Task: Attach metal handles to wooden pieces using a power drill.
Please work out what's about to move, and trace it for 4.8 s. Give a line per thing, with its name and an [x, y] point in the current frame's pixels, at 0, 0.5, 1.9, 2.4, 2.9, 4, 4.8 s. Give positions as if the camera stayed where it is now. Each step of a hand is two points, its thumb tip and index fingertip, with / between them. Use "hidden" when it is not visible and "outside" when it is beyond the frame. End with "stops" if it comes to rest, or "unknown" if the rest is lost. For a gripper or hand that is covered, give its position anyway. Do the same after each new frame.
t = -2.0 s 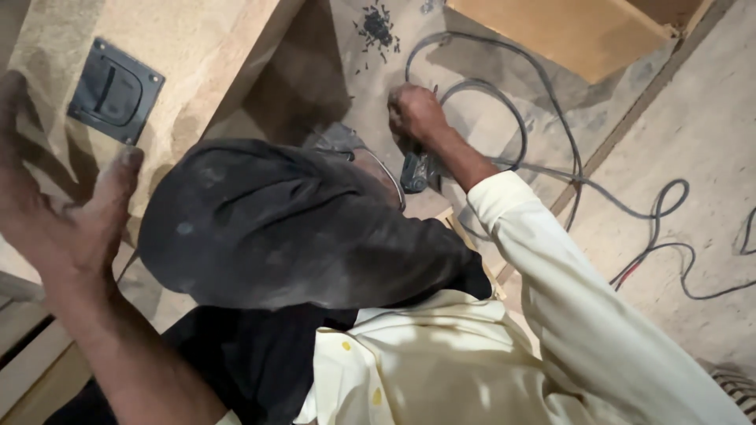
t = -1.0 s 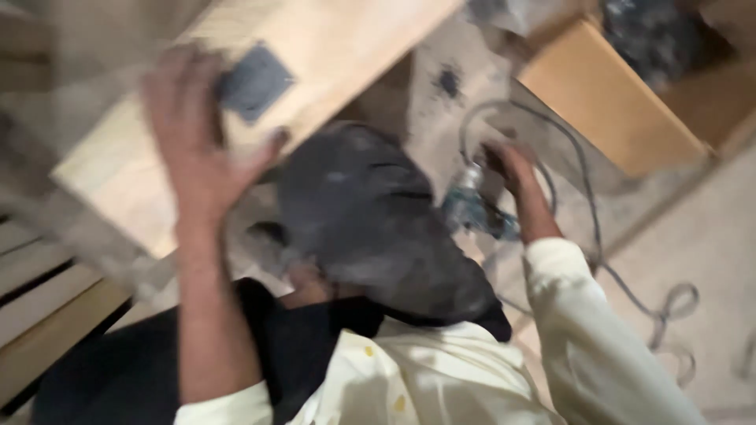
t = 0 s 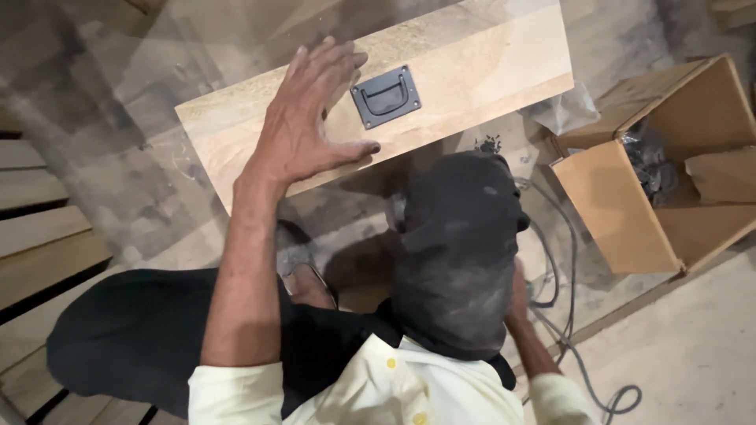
teal corded power drill: [524, 289] [665, 187] [457, 101] [475, 86] hidden [554, 255] [554, 255]
left hand: [372, 148]/[359, 59] [376, 122]/[356, 69] [383, 122]/[355, 72] [378, 121]/[346, 80] [374, 114]/[342, 74] [356, 119]/[358, 106] [349, 113]/[332, 115]
right hand: [496, 273]/[506, 255] [711, 257]/[712, 230] [504, 153]/[500, 134] [503, 129]/[500, 110] unknown

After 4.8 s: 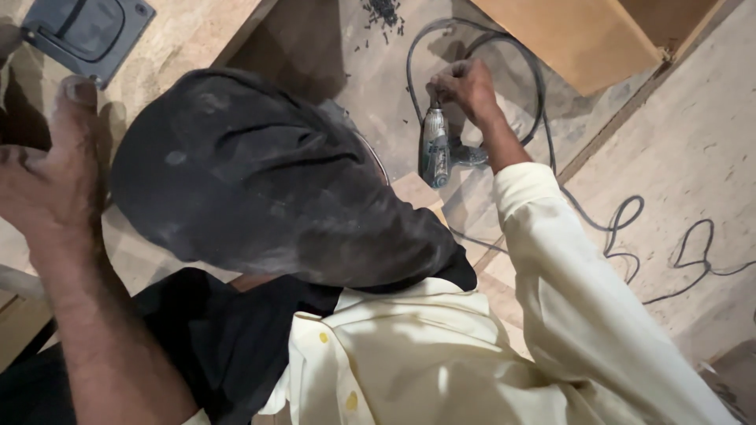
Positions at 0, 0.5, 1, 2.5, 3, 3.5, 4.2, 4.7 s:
teal corded power drill: [437, 148] [423, 140] [458, 161] outside [135, 157] [388, 107] [469, 184] [469, 184]
left hand: [78, 87]/[74, 96] [4, 119]/outside outside unknown
right hand: [433, 77]/[438, 81] [457, 142]/[448, 111] [510, 137]/[528, 89] [175, 66]/[168, 21] unknown

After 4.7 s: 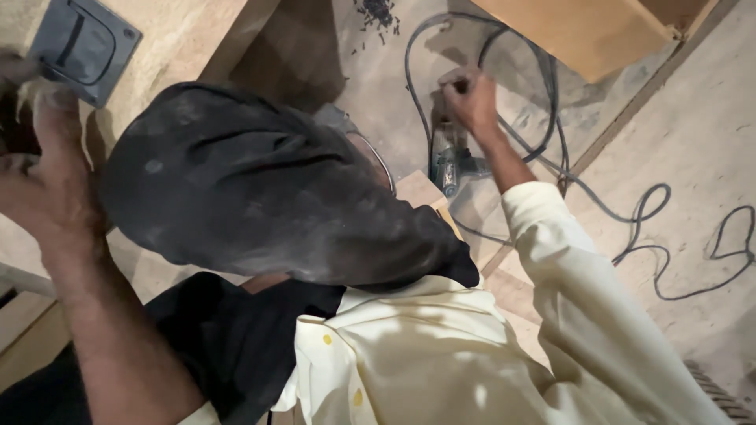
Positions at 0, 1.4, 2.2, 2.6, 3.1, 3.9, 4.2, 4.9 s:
teal corded power drill: [448, 159] [456, 158] outside hidden hidden [428, 174] [421, 188] [421, 188]
left hand: [63, 115]/[52, 95] [23, 33]/outside [88, 22]/[111, 18] [52, 13]/[66, 19] [29, 11]/[44, 22] outside [25, 147]/outside [19, 151]/[28, 164]
right hand: [444, 86]/[441, 82] [490, 173]/[493, 126] [112, 39]/outside unknown

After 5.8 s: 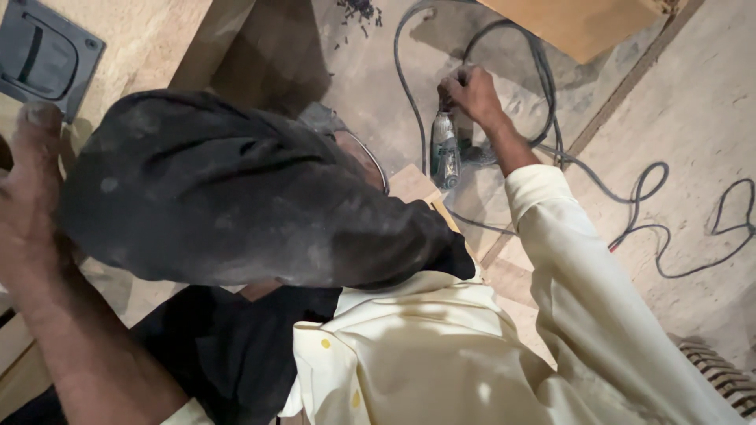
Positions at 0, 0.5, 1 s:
teal corded power drill: [445, 151] [441, 150] [424, 142]
left hand: [40, 114]/[45, 140] outside outside
right hand: [445, 80]/[448, 85] [463, 163]/[465, 130] [487, 103]/[513, 29]

